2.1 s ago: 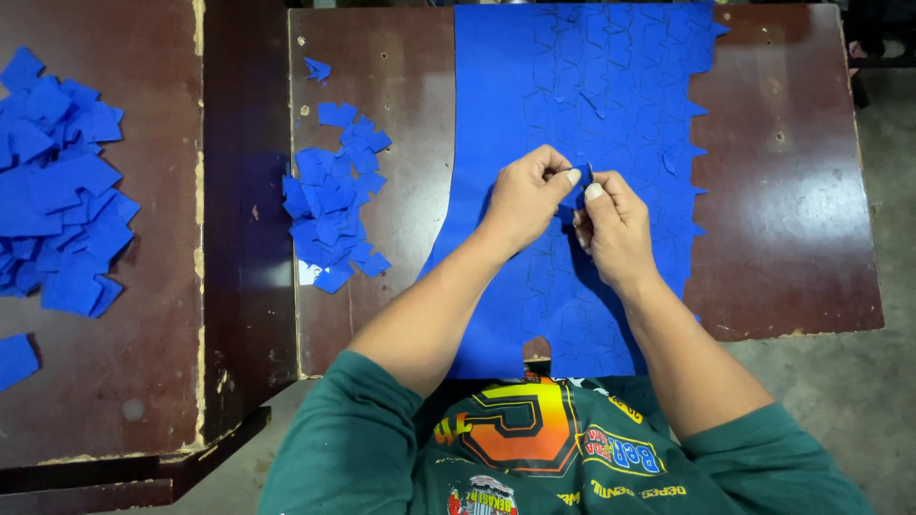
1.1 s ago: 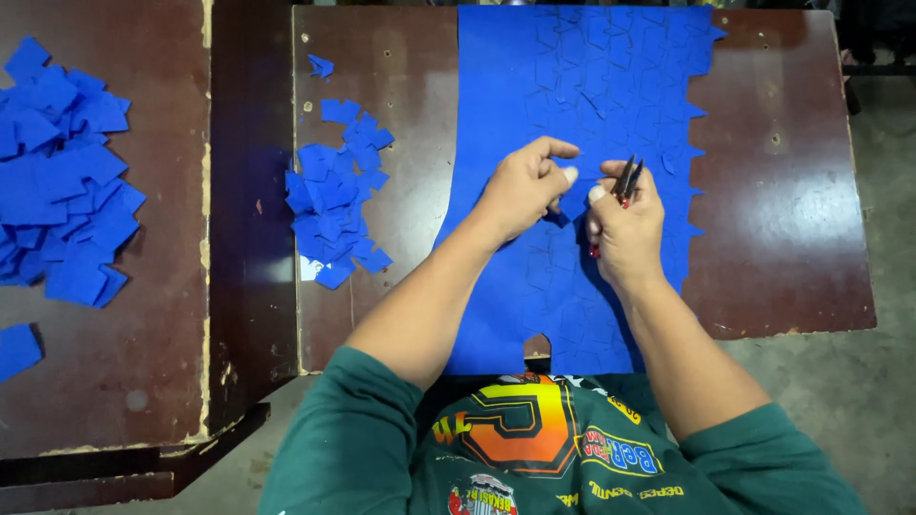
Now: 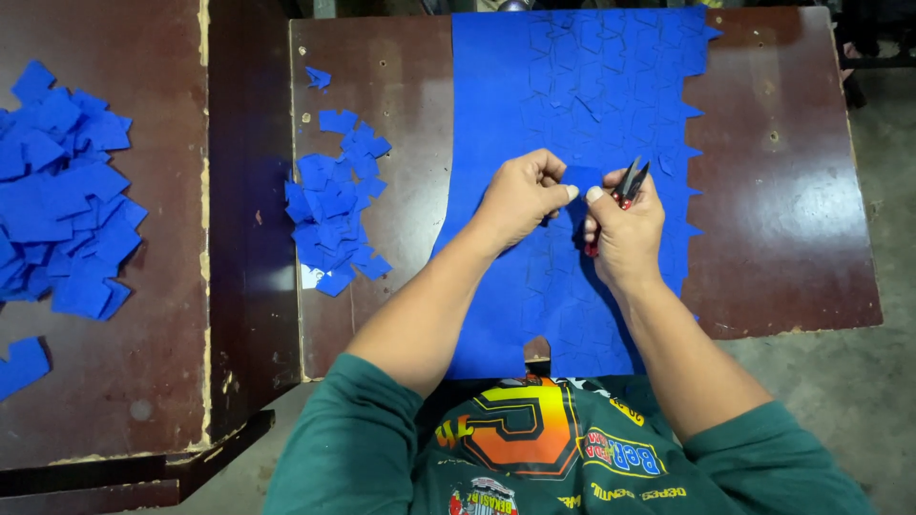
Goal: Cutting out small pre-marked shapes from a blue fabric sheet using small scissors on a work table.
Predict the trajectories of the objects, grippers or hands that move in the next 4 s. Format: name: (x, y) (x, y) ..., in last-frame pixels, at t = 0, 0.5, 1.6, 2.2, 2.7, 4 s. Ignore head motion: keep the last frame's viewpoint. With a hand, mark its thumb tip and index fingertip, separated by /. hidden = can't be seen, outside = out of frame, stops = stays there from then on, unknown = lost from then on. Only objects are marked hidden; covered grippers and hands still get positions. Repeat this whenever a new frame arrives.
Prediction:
small red-handled thread snips: (618, 202) (619, 204) (616, 203) (602, 206) (616, 205) (580, 202)
small blue fabric cutout: (582, 183) (579, 182) (581, 190) (573, 183) (583, 184) (564, 180)
left hand: (565, 196)/(568, 183) (538, 136)/(563, 155) (561, 190)/(566, 191) (561, 187)/(567, 173) (572, 202)/(573, 192) (554, 166)/(559, 172)
right hand: (587, 191)/(607, 182) (589, 192)/(609, 183) (595, 190)/(605, 179) (578, 204)/(589, 191) (588, 194)/(602, 178) (584, 195)/(565, 196)

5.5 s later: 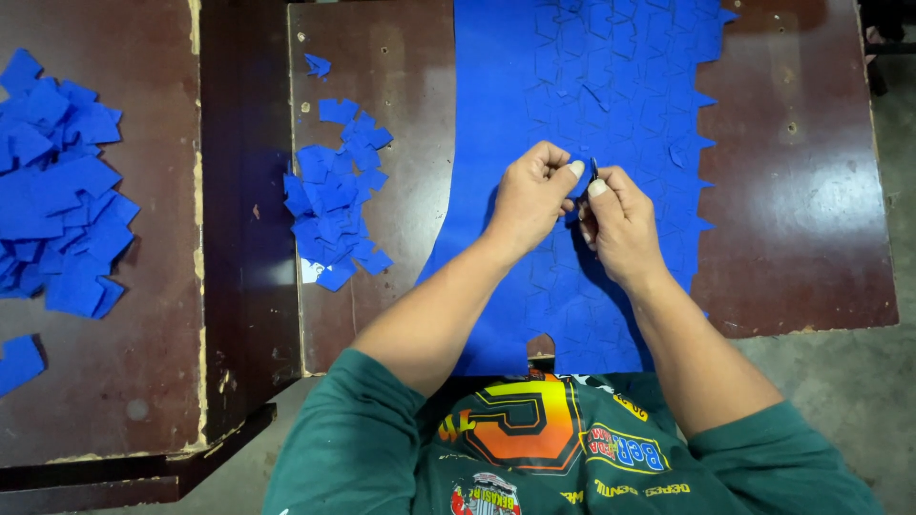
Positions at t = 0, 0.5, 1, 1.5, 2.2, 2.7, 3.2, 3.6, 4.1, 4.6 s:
small red-handled thread snips: (595, 195) (593, 195) (591, 195) (591, 196) (592, 194) (594, 193) (616, 203) (617, 205) (605, 207) (613, 198)
small blue fabric cutout: (581, 177) (572, 166) (575, 165) (576, 166) (577, 167) (580, 168) (571, 166) (557, 150) (515, 144) hidden
left hand: (576, 167)/(574, 169) (557, 158)/(568, 146) (565, 162)/(568, 158) (568, 161)/(569, 159) (568, 163)/(570, 162) (570, 166)/(575, 164) (555, 162)/(567, 150) (508, 118)/(551, 127) (466, 123)/(505, 122) (339, 169)/(310, 141)
right hand: (596, 184)/(578, 190) (595, 184)/(574, 179) (590, 185)/(572, 187) (592, 183)/(572, 188) (592, 183)/(575, 187) (596, 181)/(578, 185) (626, 169)/(601, 168) (630, 173)/(605, 169) (613, 177)/(591, 172) (620, 174)/(601, 169)

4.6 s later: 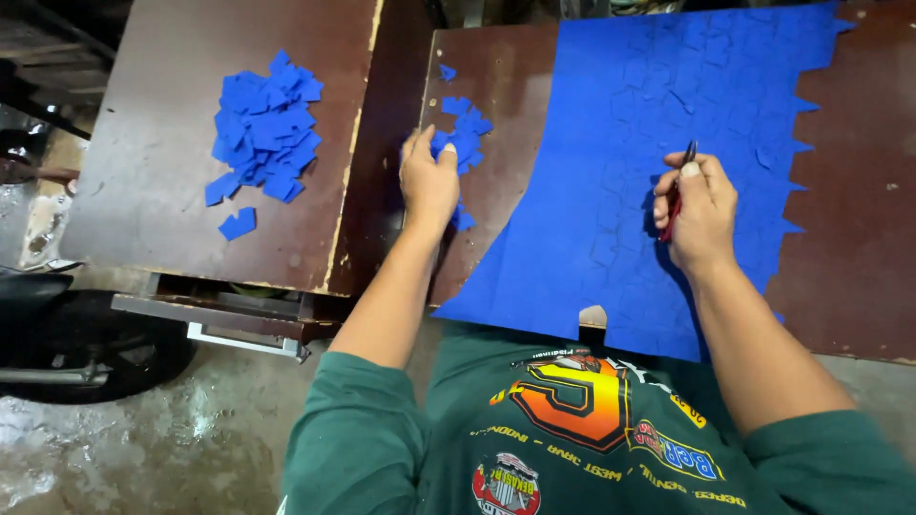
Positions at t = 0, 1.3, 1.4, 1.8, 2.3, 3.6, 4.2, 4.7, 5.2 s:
small red-handled thread snips: (680, 189) (707, 181) (713, 178) (733, 188) (757, 219) (733, 235) (733, 237) (710, 204) (709, 179)
large pre-marked blue fabric sheet: (661, 179) (656, 178) (660, 172) (653, 177) (643, 165) (627, 165) (623, 161) (614, 143) (612, 129)
left hand: (448, 149)/(431, 127) (563, 223)/(570, 195) (577, 231)/(585, 203) (593, 246)/(613, 221) (597, 229)/(612, 202) (624, 276)/(605, 272) (638, 280)/(613, 267) (611, 243)/(603, 245) (627, 207)/(607, 220)
right hand: (688, 166)/(670, 161) (711, 169)/(694, 163) (715, 166)/(699, 162) (736, 175)/(717, 170) (761, 209)/(744, 200) (735, 222)/(719, 219) (736, 228)/(718, 219) (713, 196)/(703, 188) (713, 166)/(705, 162)

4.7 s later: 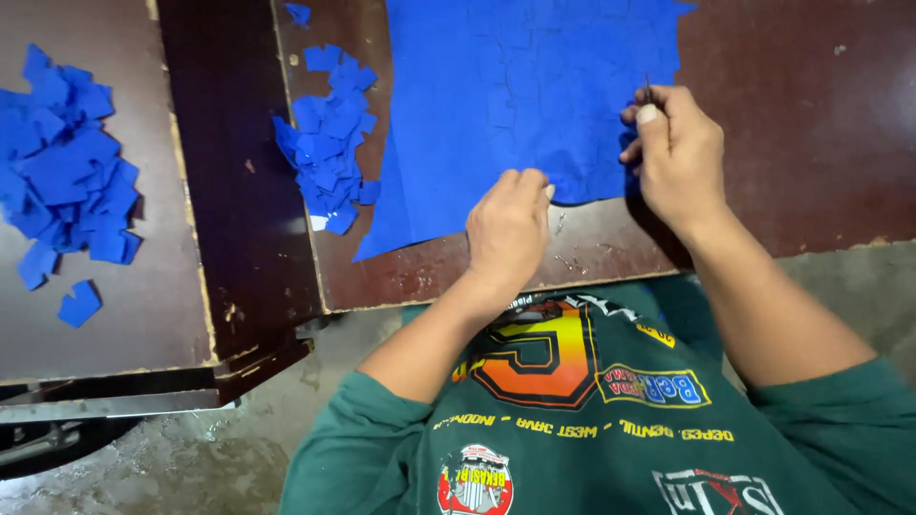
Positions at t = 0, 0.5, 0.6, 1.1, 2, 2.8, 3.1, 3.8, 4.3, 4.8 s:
small red-handled thread snips: (648, 119) (642, 88) (643, 83) (625, 189) (627, 166) (627, 164) stops
large pre-marked blue fabric sheet: (527, 57) (520, 36) (521, 30) (548, 21) (554, 27) stops
left hand: (547, 191)/(538, 196) (556, 141)/(538, 161) (565, 132)/(542, 149) (592, 94)/(574, 120) (611, 93)/(589, 117) (610, 99)/(594, 119) (609, 99)/(594, 121) (611, 98)/(596, 122) (604, 105)/(590, 128) (605, 108)/(587, 130)
right hand: (650, 109)/(637, 99) (645, 72)/(634, 66) (646, 67)/(637, 64) (629, 153)/(603, 148) (627, 137)/(605, 141) (627, 135)/(606, 138) (628, 135)/(607, 136) (630, 133)/(609, 136) (629, 127)/(607, 147) (628, 126)/(611, 145)

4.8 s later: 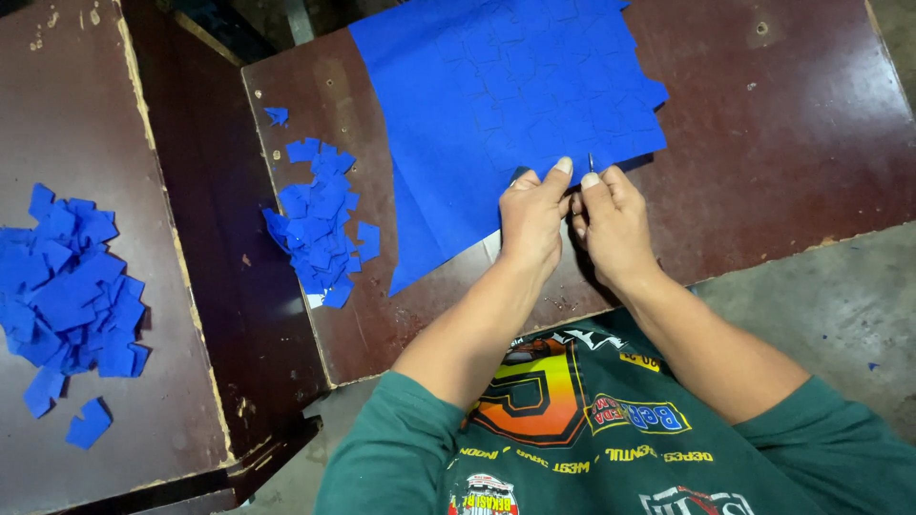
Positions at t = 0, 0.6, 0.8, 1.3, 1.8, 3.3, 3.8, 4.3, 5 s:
small red-handled thread snips: (594, 202) (595, 203) (600, 233) (601, 235) (614, 197) (579, 258) (580, 248) stops
large pre-marked blue fabric sheet: (510, 104) (509, 104) (509, 101) (501, 116) (489, 120) (488, 116) (485, 112) (484, 115) (483, 119)
left hand: (566, 161)/(553, 182) (565, 162)/(554, 184) (565, 158)/(555, 181) (549, 183)/(550, 188) (531, 205)/(525, 210) (539, 206)/(528, 211) (539, 200)/(533, 207) (540, 207)/(533, 210) (539, 208)/(536, 211)
right hand: (588, 176)/(577, 194) (589, 177)/(576, 197) (596, 199)/(577, 208) (590, 205)/(573, 215) (612, 178)/(593, 180) (574, 239)/(557, 253) (574, 228)/(557, 240) stops

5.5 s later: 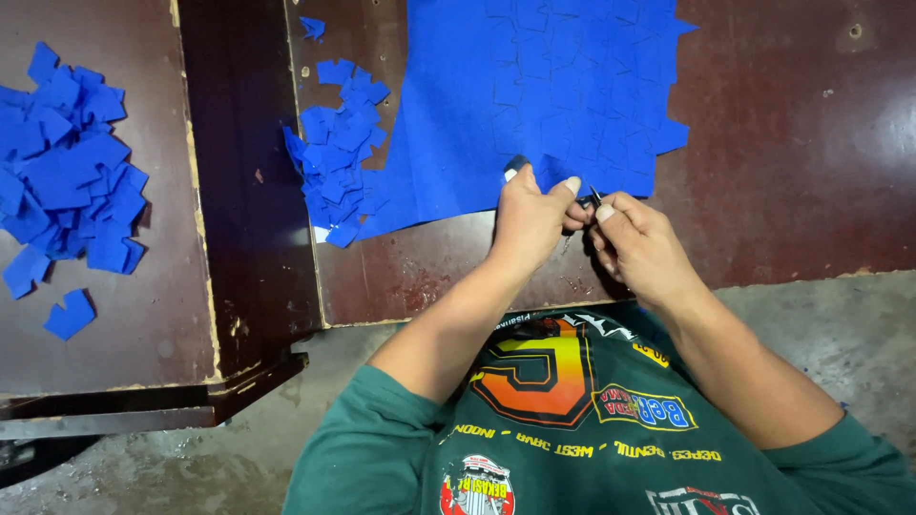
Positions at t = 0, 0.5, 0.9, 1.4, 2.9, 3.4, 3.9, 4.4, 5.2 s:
left hand: (574, 182)/(568, 185) (576, 182)/(571, 188) (575, 183)/(570, 189) (574, 182)/(568, 190) (579, 183)/(570, 199) (568, 190)/(569, 207) stops
right hand: (600, 209)/(585, 223) (601, 206)/(586, 222) (599, 205)/(585, 219) (598, 199)/(587, 227) (589, 204)/(577, 221) (594, 206)/(581, 232) (588, 206)/(578, 239) (584, 203)/(579, 234) (578, 200)/(573, 233)

